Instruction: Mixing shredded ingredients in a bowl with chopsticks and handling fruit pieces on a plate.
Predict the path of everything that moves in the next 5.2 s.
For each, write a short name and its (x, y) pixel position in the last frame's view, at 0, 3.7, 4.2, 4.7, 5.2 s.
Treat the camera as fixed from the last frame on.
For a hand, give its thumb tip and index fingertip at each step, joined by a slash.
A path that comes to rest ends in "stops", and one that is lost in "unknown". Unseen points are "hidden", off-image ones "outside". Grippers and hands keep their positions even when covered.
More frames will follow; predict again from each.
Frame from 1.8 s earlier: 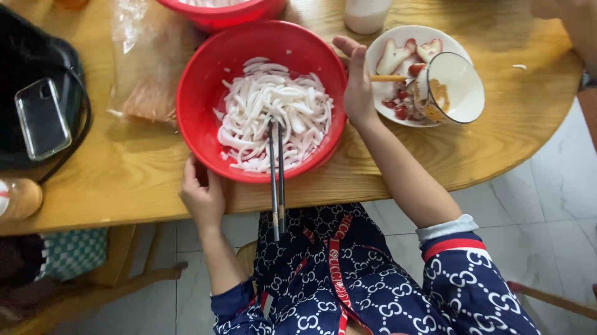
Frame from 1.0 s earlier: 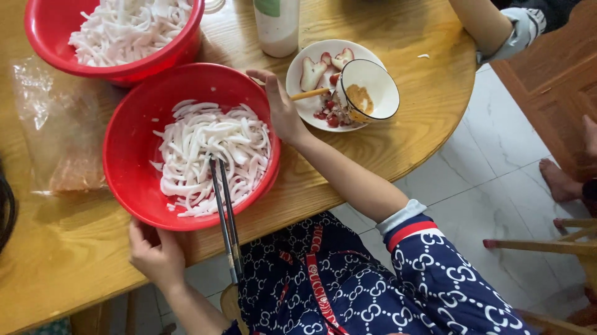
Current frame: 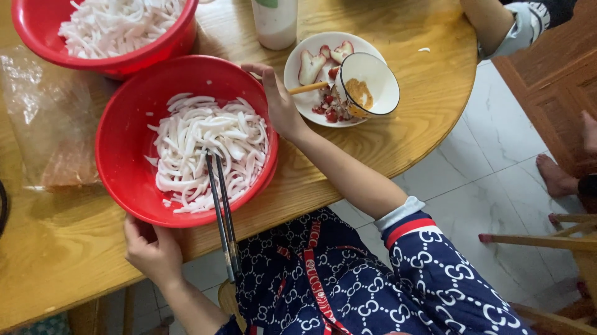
round green jug lid: hidden outside outside (306, 329) outside
right hand: (270, 75)/(242, 73) (422, 184)/(437, 160) (346, 245)/(339, 237) outside/(350, 264) outside

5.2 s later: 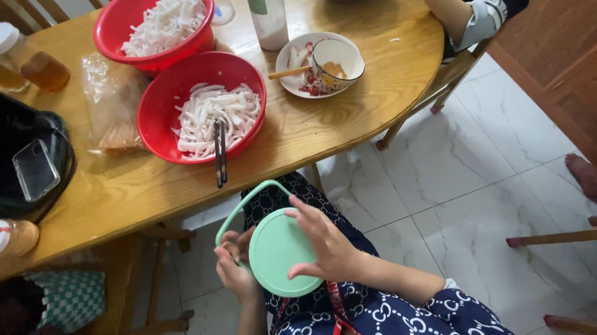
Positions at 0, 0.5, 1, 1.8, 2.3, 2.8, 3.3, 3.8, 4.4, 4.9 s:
green and white insulated jug: (285, 253) (297, 275) (283, 271) (290, 258) (278, 247) (274, 246) (281, 256) (298, 264) (297, 255) (294, 249)
round green jug lid: (287, 252) (302, 283) (322, 298) (365, 135) (364, 116) stops
clear plastic straw: hidden hidden hidden (276, 269) (276, 269) (276, 269) hidden hidden hidden (291, 298)
left hand: (215, 250)/(239, 256) (235, 231)/(261, 233) (231, 231)/(252, 236) (232, 225)/(250, 224) (247, 275)/(241, 239) (286, 297)/(290, 284) (302, 286)/(299, 276) (294, 278)/(298, 272) (285, 277)/(289, 266) (290, 312)/(299, 286)
right hand: (289, 276)/(295, 212) (264, 290)/(240, 222) (313, 299)/(281, 232) (380, 128)/(388, 121) (318, 243)/(317, 191) (292, 234)/(298, 190) (288, 234)/(275, 197) (318, 244)/(299, 199) (319, 232)/(309, 189) (331, 232)/(341, 187)

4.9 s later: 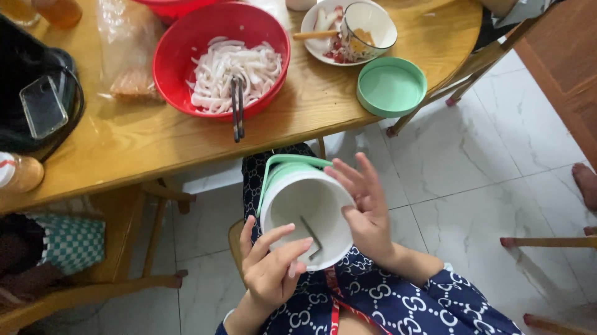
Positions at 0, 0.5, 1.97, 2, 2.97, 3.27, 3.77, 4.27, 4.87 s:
green and white insulated jug: (306, 216) (328, 159) (337, 153) (338, 154) (336, 149) (338, 154) (338, 159) (340, 158) (350, 161)
clear plastic straw: (300, 261) (274, 287) (338, 230) (338, 230) (347, 237) (342, 239) (322, 243) (351, 231) (355, 236)
left hand: (299, 273)/(308, 251) (273, 293)/(305, 253) (345, 238)/(355, 219) (346, 237)/(356, 218) (361, 239)/(358, 216) (346, 244)/(354, 220) (337, 259)/(334, 237) (360, 233)/(359, 212) (365, 241)/(368, 220)
right hand: (343, 205)/(361, 159) (384, 187)/(484, 165) (404, 173)/(453, 204) (406, 173)/(442, 202) (390, 191)/(478, 179) (389, 180)/(481, 165) (387, 178)/(447, 162) (401, 197)/(479, 206) (416, 207)/(473, 204)

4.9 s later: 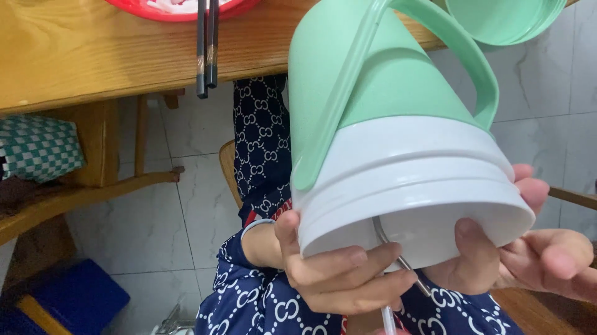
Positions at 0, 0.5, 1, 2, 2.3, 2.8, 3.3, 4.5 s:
clear plastic straw: (387, 315) (393, 311) (393, 316) (396, 303) (396, 305) (396, 310) (395, 308) (390, 310)
left hand: (395, 296)/(409, 272) (399, 293)/(413, 266) (401, 297)/(411, 270) (400, 297)/(414, 265) (406, 294)/(413, 259) (406, 295)/(413, 262) (405, 296)/(413, 261) (402, 300)/(409, 267)
right hand: (473, 216)/outside (480, 221)/(581, 274) (481, 219)/outside (479, 212)/outside (476, 209)/outside (475, 209)/outside (476, 208)/(595, 289) (477, 221)/(558, 282)

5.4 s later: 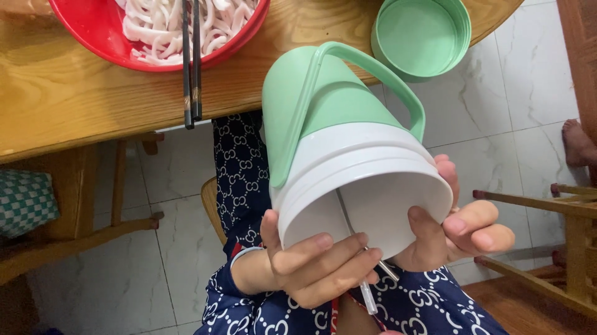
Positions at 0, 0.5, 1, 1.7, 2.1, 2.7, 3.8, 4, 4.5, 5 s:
green and white insulated jug: (347, 151) (347, 152) (353, 150) (359, 143) (354, 142) (354, 175) (343, 170) (367, 172) (370, 219) (375, 205)
clear plastic straw: (365, 290) (368, 296) (376, 300) (377, 289) (367, 285) (355, 280) (351, 257) (339, 251) (326, 261) (343, 258)
left hand: (375, 282)/(375, 250) (376, 283)/(378, 255) (380, 290)/(388, 262) (376, 275)/(392, 254) (388, 255)/(352, 260) (362, 291)/(362, 250) (369, 266)/(363, 233) (349, 277)/(352, 242) (314, 294)/(326, 257) (337, 297)/(348, 262)
right hand: (423, 206)/(478, 239) (424, 211)/(479, 246) (427, 205)/(485, 248) (432, 198)/(492, 245) (428, 203)/(483, 239) (420, 204)/(487, 203) (407, 257)/(458, 176) (386, 224)/(489, 170) (407, 237)/(500, 169) (415, 225)/(489, 148)

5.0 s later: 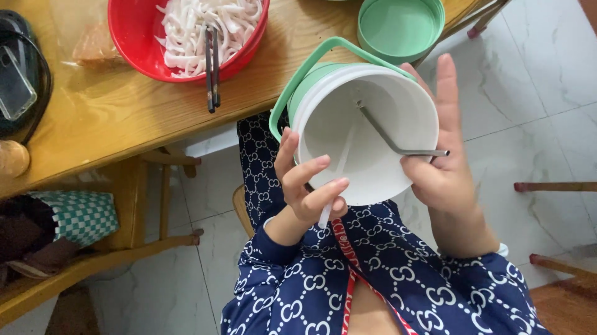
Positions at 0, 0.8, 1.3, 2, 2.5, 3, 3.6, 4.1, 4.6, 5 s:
green and white insulated jug: (360, 130) (382, 94) (421, 78) (370, 78) (349, 92) (343, 99) (345, 96) stops
clear plastic straw: (338, 177) (317, 244) (330, 263) (305, 183) (295, 215) (296, 217) (283, 212) (289, 216) (289, 209) (297, 210)
left hand: (336, 207)/(344, 182) (334, 212)/(327, 199) (323, 216)/(353, 220) (314, 159)/(318, 151) (302, 205)/(304, 201) (302, 213)/(300, 211) (286, 214)/(286, 213) (290, 227)/(289, 223) (292, 207)/(294, 204) (300, 187)/(307, 188)
right hand: (402, 152)/(445, 66) (455, 174)/(529, 192) (472, 146)/(421, 142) (416, 114)/(548, 149) (434, 154)/(512, 173) (413, 170)/(493, 170) (407, 140)/(442, 148) (403, 149)/(477, 142) (401, 151)/(468, 141) (400, 155)/(465, 144)

